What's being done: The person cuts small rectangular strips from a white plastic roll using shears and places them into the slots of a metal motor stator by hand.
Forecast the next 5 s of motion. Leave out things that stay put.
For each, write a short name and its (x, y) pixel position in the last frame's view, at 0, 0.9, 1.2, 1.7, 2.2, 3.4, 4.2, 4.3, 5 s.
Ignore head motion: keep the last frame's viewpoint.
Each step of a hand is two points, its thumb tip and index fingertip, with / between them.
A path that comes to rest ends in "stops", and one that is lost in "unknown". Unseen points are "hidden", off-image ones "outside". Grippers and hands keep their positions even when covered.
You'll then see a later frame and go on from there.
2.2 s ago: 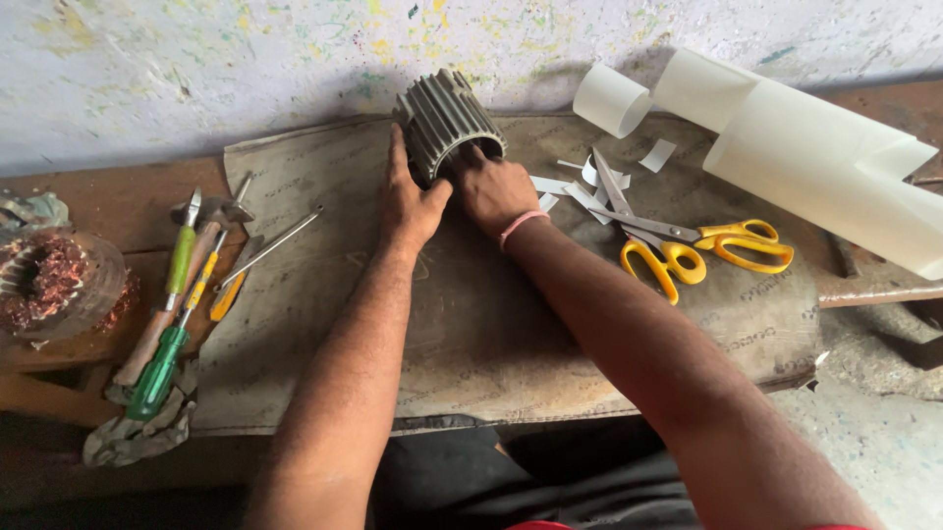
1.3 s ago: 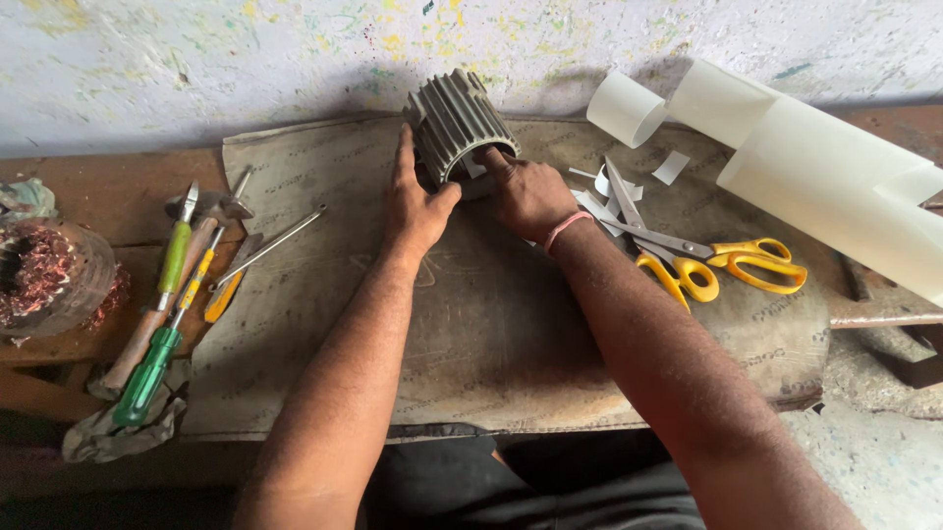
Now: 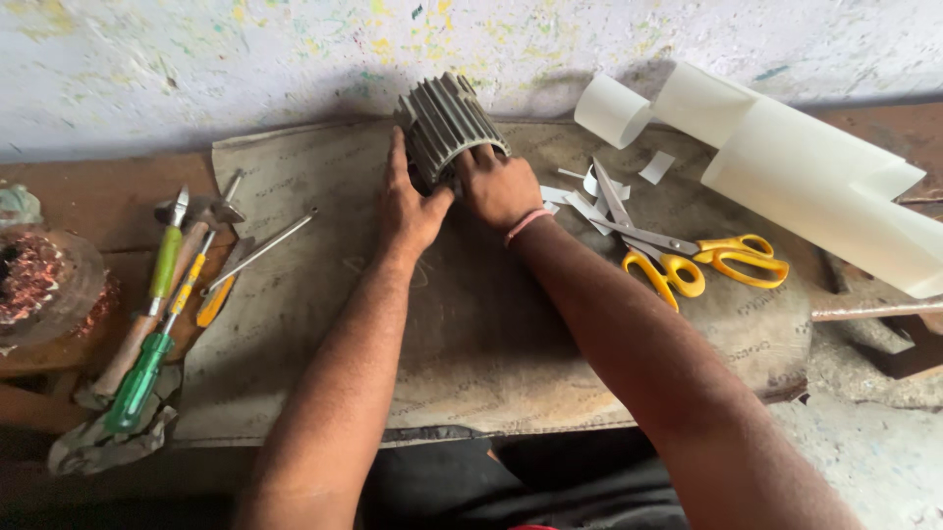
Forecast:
finned metal motor stator: (449, 130) (431, 159) stops
yellow-handled shears: (638, 246) (638, 246) (641, 239) (642, 268) (669, 211) (606, 277) (590, 289) (591, 290) (608, 302)
small white plastic strip: hidden (502, 190) (505, 184) (499, 190) (501, 186) (542, 121) (539, 126) (538, 127) (538, 138)
left hand: (450, 189)/(396, 129) (491, 194)/(489, 191) (491, 194)/(491, 188) (491, 195)/(489, 191) (496, 190)/(494, 187) (533, 118)/(531, 131) (536, 124)/(534, 135) (537, 124)/(535, 135) (543, 130)/(541, 143)
right hand: (463, 179)/(467, 158) (592, 227)/(618, 203) (649, 270)/(669, 245) (681, 296)/(639, 269) (676, 235)/(694, 227) (607, 343)/(598, 280) (598, 363)/(592, 277) (601, 363)/(594, 277) (610, 347)/(605, 278)

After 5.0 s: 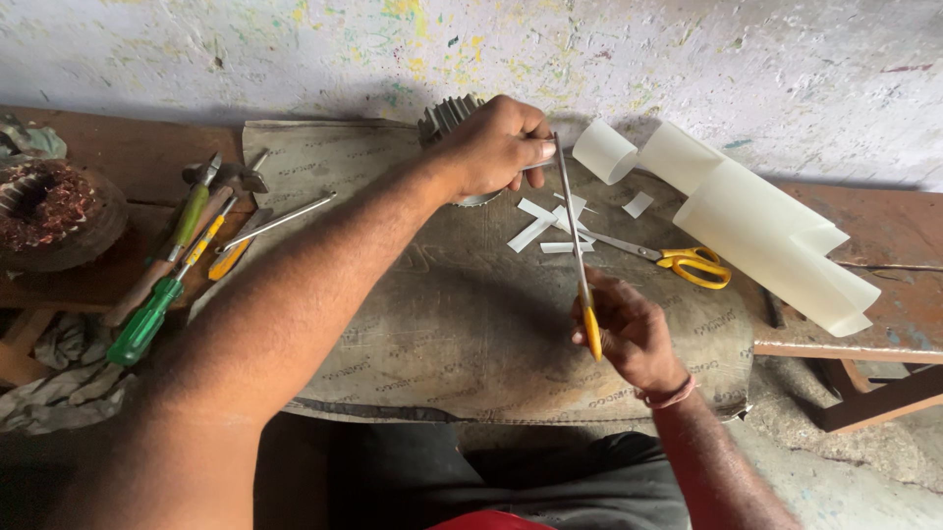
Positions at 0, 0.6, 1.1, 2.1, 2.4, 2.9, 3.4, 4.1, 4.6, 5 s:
yellow-handled shears: (584, 289) (630, 207) (618, 219) stops
yellow-handled shears: (662, 258) (662, 258) (662, 258) (662, 258) (662, 258) (662, 258) (662, 258) (676, 266) (623, 293) (622, 290)
small white plastic strip: (545, 153) (504, 267) (518, 278) (524, 285) (525, 288) (524, 288) (527, 285) (542, 278) (537, 272) (534, 269)
left hand: (550, 147)/(546, 158) (513, 247)/(511, 240) (525, 258)/(521, 255) (513, 265)/(509, 262) (513, 269)/(510, 267) (507, 273)/(509, 277) (506, 277)/(517, 271) (539, 283)/(520, 276) (535, 290)/(521, 281) (533, 292)/(518, 283)
right hand: (581, 327)/(581, 274) (630, 234)/(640, 222) (566, 243)/(572, 234) (527, 276)/(523, 263) (526, 278)/(528, 271) (544, 283)/(532, 275) (605, 247)/(602, 237) (622, 206)/(614, 206) (538, 268)/(553, 269) (538, 268)/(548, 267)

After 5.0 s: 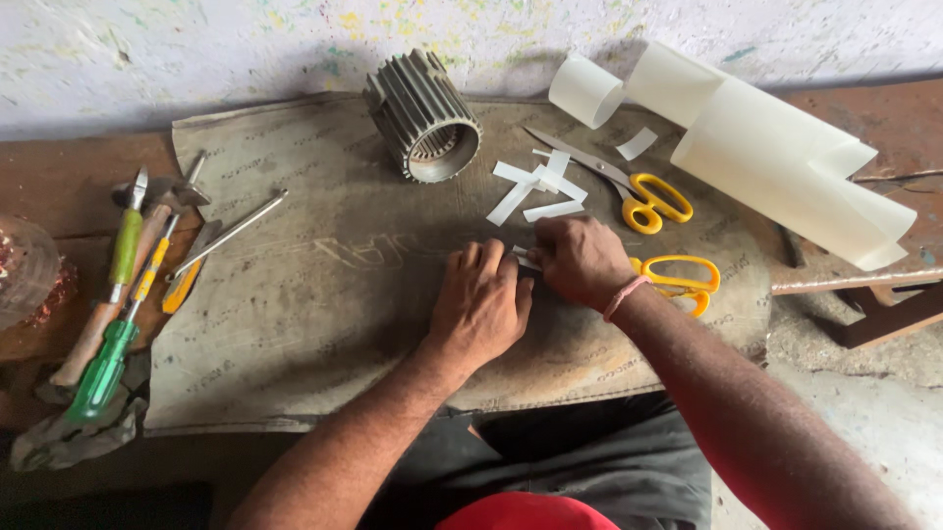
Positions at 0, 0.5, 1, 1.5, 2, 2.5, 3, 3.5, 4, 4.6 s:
small white plastic strip: (526, 258) (530, 253) (523, 253) (518, 252) (522, 250) (529, 249) (537, 210) (502, 150) (500, 153) (491, 167)
left hand: (528, 286)/(509, 277) (539, 293)/(513, 256) (525, 299)/(512, 260) (490, 271)/(509, 222) (488, 266)/(507, 225) (504, 249)/(510, 230) (504, 222)/(518, 202) (489, 163)/(500, 139) (499, 158)/(499, 159) (492, 156)/(491, 163)
right hand: (532, 252)/(544, 248) (548, 227)/(547, 223) (538, 270)/(540, 250) (552, 271)/(521, 254) (548, 282)/(521, 261) (556, 280)/(533, 271) (543, 243)/(546, 190) (515, 157)/(506, 142) (521, 158)/(507, 135) (494, 177)/(497, 145)

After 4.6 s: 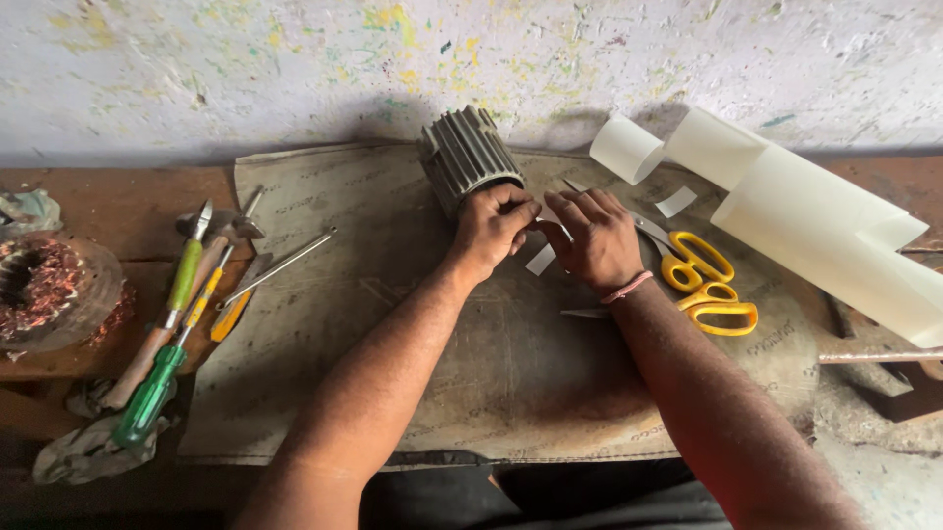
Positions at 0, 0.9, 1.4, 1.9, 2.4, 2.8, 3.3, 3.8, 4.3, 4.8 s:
small white plastic strip: (538, 215) (534, 218) (541, 216) (511, 217) (493, 199) (492, 202) hidden hidden hidden (492, 207)
left hand: (537, 203)/(536, 209) (534, 216)/(535, 217) (496, 181)/(500, 171) (451, 144)/(433, 133) (446, 143)/(429, 134) (447, 146)/(430, 139) (445, 148)/(422, 144) stops
right hand: (541, 225)/(547, 196) (541, 234)/(540, 208) (544, 226)/(548, 214) (510, 227)/(522, 218) (493, 199)/(497, 192) (493, 199)/(499, 198) (490, 197)/(487, 190) (488, 222)/(490, 227) (492, 212)/(491, 185) (492, 216)/(499, 216)

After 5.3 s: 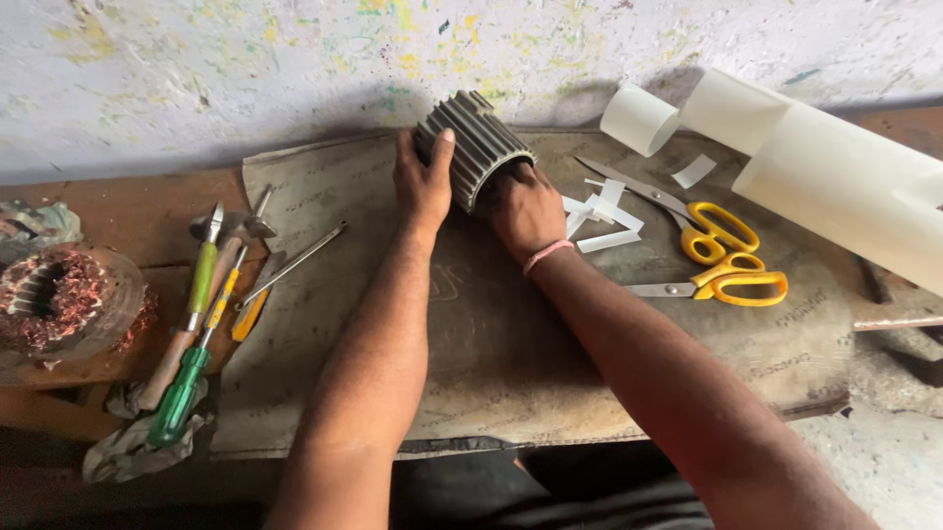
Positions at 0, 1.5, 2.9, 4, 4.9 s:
left hand: (449, 135)/(429, 131) (446, 131)/(428, 126) (443, 123)/(452, 125) (446, 125)/(450, 120) (442, 124)/(442, 117)
right hand: (499, 196)/(498, 186) (492, 196)/(494, 186) (515, 190)/(539, 167) (503, 182)/(540, 152) (522, 188)/(538, 167)

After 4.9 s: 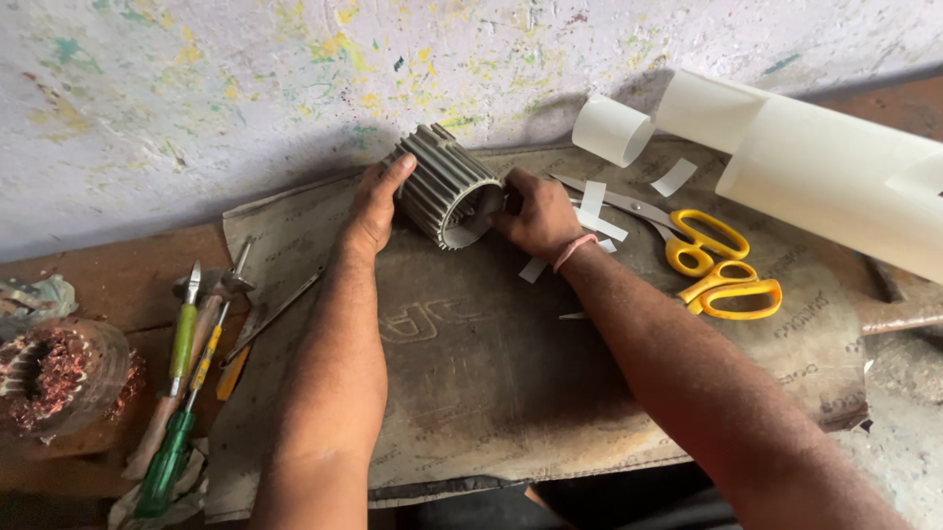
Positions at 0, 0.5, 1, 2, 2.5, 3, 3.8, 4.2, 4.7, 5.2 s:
right hand: (493, 217)/(508, 194) (493, 221)/(508, 198) (480, 220)/(505, 197) (475, 211)/(506, 197) (477, 212)/(502, 197) (493, 241)/(490, 224) (491, 244)/(475, 214) (489, 243)/(474, 218) (486, 244)/(474, 219) (496, 239)/(477, 218)

